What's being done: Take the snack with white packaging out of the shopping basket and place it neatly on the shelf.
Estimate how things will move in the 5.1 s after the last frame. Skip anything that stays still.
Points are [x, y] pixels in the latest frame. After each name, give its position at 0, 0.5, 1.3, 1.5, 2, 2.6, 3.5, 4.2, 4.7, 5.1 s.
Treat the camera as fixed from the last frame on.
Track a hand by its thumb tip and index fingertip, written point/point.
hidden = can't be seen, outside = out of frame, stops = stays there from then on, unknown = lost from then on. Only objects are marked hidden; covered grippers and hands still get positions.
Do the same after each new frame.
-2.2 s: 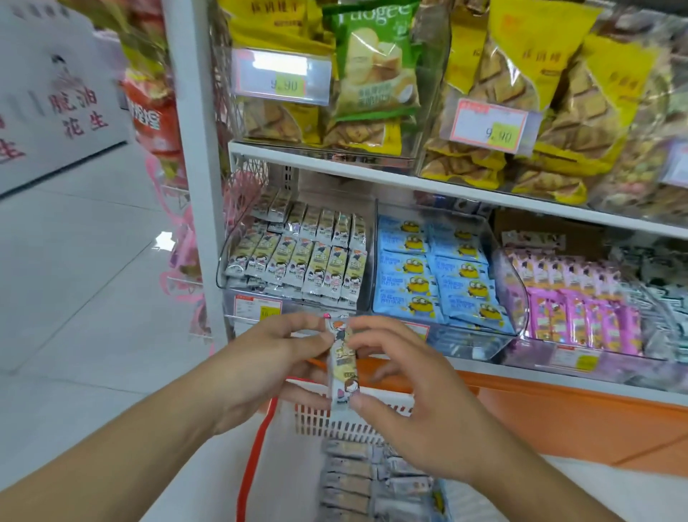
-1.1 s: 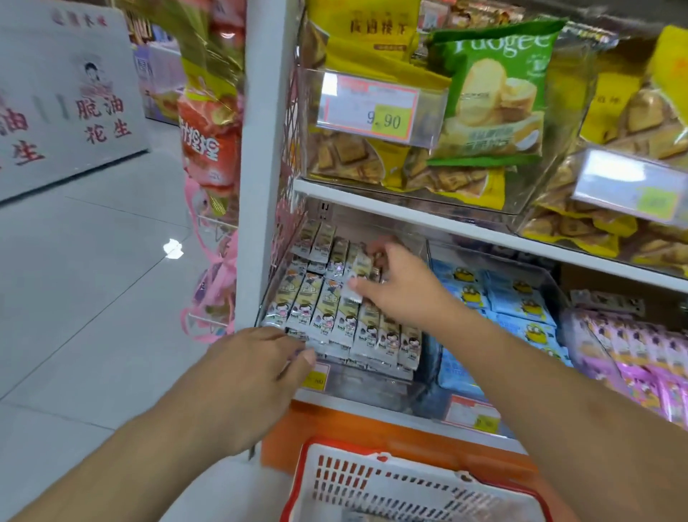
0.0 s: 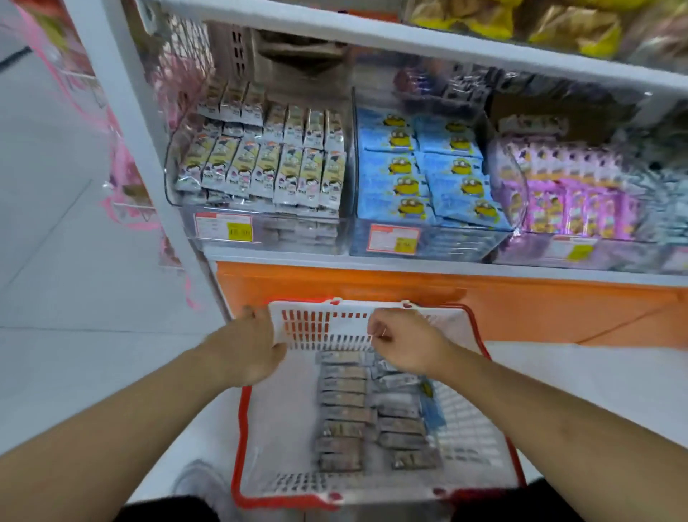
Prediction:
white snack packet: hidden hidden [358, 305] [346, 275] [324, 255] [275, 104] stops
white snack packet: hidden hidden hidden hidden hidden hidden hidden hidden [374, 371] [341, 313]
left hand: [285, 337]/[267, 313] [302, 378]/[251, 323] [374, 276]/[368, 289] [358, 243]/[347, 250] [329, 206]/[332, 229] [241, 193]/[236, 197] [301, 311]/[289, 306] [305, 384]/[249, 326] [306, 380]/[249, 326] [355, 288]/[350, 306]
right hand: [375, 339]/[371, 340] [391, 391]/[389, 371] [353, 333]/[386, 295] [345, 318]/[352, 220] [313, 290]/[307, 193] [257, 113]/[266, 80] [346, 305]/[345, 304] [390, 379]/[390, 359] [374, 382]/[381, 375] [343, 331]/[369, 303]

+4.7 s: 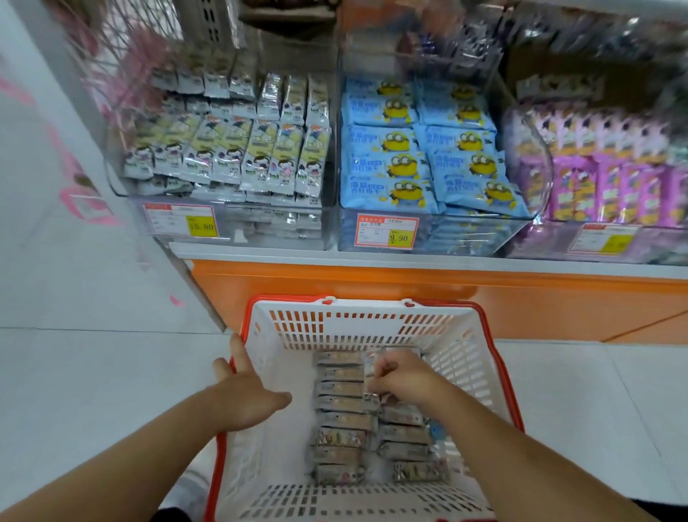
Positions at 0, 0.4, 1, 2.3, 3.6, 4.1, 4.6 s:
white snack packet: [372, 377] [321, 322] [294, 262] [267, 76] stops
white snack packet: hidden hidden hidden hidden [385, 395] [350, 318] [330, 266]
left hand: [292, 392]/[229, 330] [326, 299]/[325, 318] [283, 226]/[287, 254] [223, 190]/[226, 178] [295, 384]/[237, 328] [341, 293]/[343, 330] [353, 294]/[339, 278]
right hand: [371, 390]/[378, 383] [316, 350]/[347, 316] [255, 307]/[251, 202] [276, 75]/[280, 65] [389, 409]/[392, 394] [344, 353]/[348, 310] [324, 320]/[333, 221]

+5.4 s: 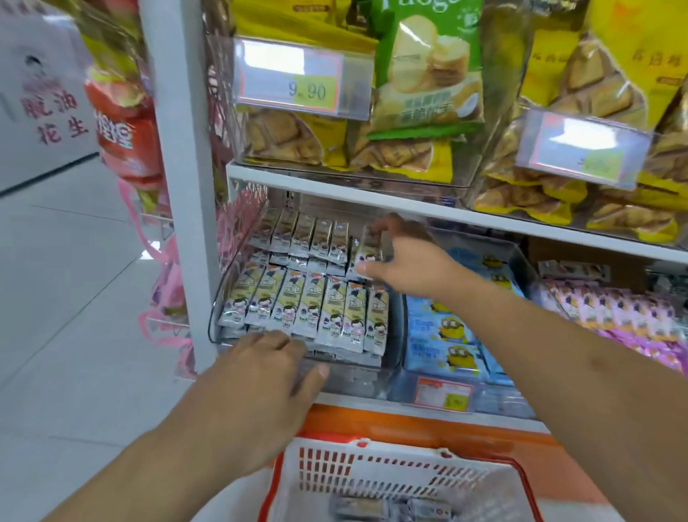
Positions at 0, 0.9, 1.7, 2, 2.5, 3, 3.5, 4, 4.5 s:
white snack packet: hidden hidden [419, 513] [416, 519] outside [394, 465] [381, 425] [392, 263] [376, 247]
left hand: [330, 361]/[314, 337] [361, 389]/[352, 360] outside/[267, 463] outside/[265, 465] outside/[278, 460] [416, 461]/[384, 460] [392, 401]/[376, 412] [344, 363]/[339, 330] [346, 366]/[341, 343]
right hand: [355, 265]/[371, 234] [387, 330]/[383, 291] outside/[422, 493] outside outside outside/[419, 427] [373, 483]/[372, 367] [381, 278]/[393, 235] [368, 257]/[374, 225]

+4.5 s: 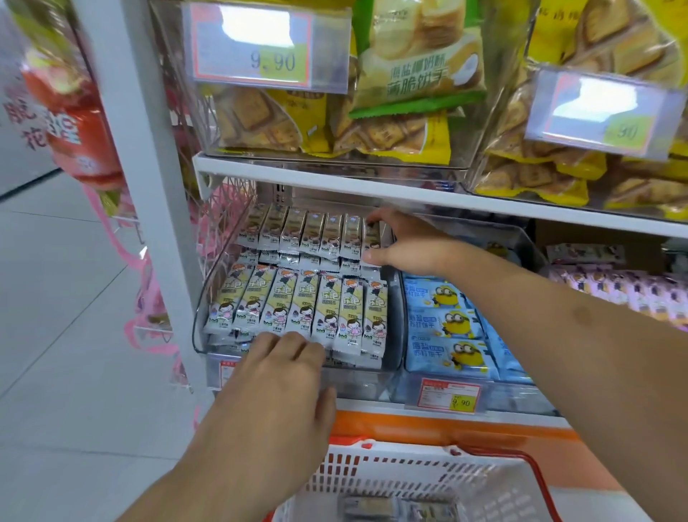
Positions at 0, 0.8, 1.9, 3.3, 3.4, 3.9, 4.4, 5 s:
blue Minion snack packet: outside outside outside [469, 289] [455, 289] [440, 293] stops
left hand: [341, 373]/[336, 346] [371, 439]/[366, 421] outside/[287, 506] [521, 379]/[486, 334] [523, 388]/[483, 341] [507, 388]/[480, 342] [433, 449]/[424, 424] outside/[263, 512]
right hand: [364, 251]/[368, 216] [432, 358]/[429, 355] outside [480, 299]/[476, 268] [462, 298]/[456, 268] [463, 308]/[446, 288] [492, 445]/[503, 463] outside

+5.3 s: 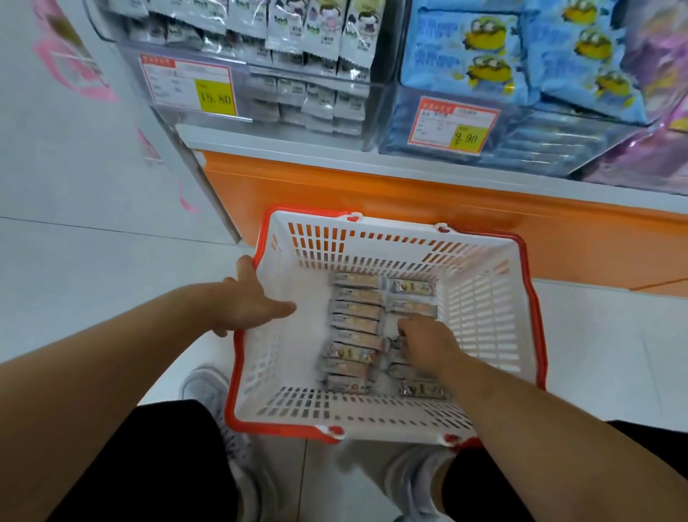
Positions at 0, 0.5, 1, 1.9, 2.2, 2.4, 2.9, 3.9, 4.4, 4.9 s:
white snack packet: [398, 344] [366, 310] [356, 157] [310, 88] [317, 124] [321, 125] outside outside stops
left hand: [294, 307]/[257, 266] [281, 276]/[258, 242] [392, 193]/[406, 177] [317, 48]/[319, 98] [348, 125]/[330, 149] [352, 122]/[326, 148] [102, 8]/outside [212, 173]/[214, 169] [300, 312]/[244, 247] [305, 312]/[246, 243]
right hand: [408, 345]/[409, 340] [360, 288]/[363, 287] [357, 73]/[395, 108] [342, 148]/[331, 25] [339, 143]/[336, 10] [292, 201]/[305, 43] outside [235, 73]/[232, 80] [373, 350]/[376, 354] [365, 355]/[368, 344]

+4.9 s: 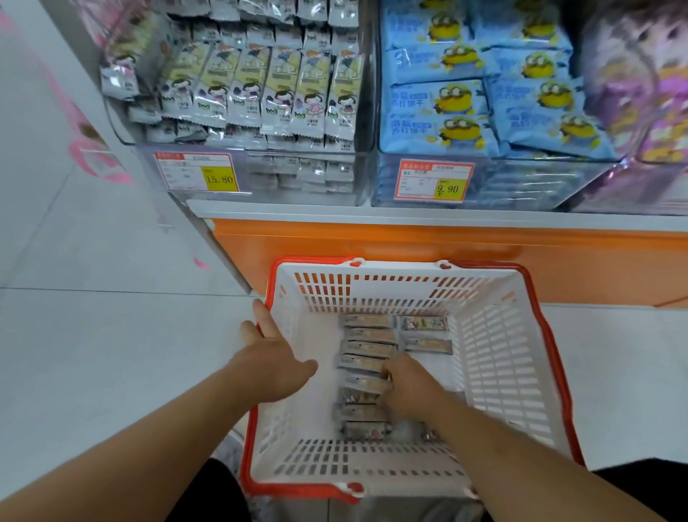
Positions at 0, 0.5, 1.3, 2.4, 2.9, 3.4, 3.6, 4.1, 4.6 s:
white snack packet: [365, 383] [385, 341] [323, 208] [166, 58] stops
white snack packet: [360, 397] [360, 397] [360, 397] [360, 397] [360, 397] [368, 394] [358, 391] [361, 279] [319, 200]
left hand: [315, 361]/[255, 297] [396, 361]/[380, 325] [321, 185]/[323, 218] [185, 185]/[177, 166] [297, 344]/[252, 295] [307, 354]/[263, 295] [306, 358]/[259, 297] [374, 290]/[362, 305] [343, 182]/[329, 222]
right hand: [381, 399]/[383, 387] [374, 290]/[402, 311] [308, 276]/[304, 111] [223, 105]/[207, 73] [382, 405]/[381, 391] [376, 406]/[380, 390] [363, 403]/[368, 382] [374, 290]/[350, 232] [307, 252]/[309, 132]

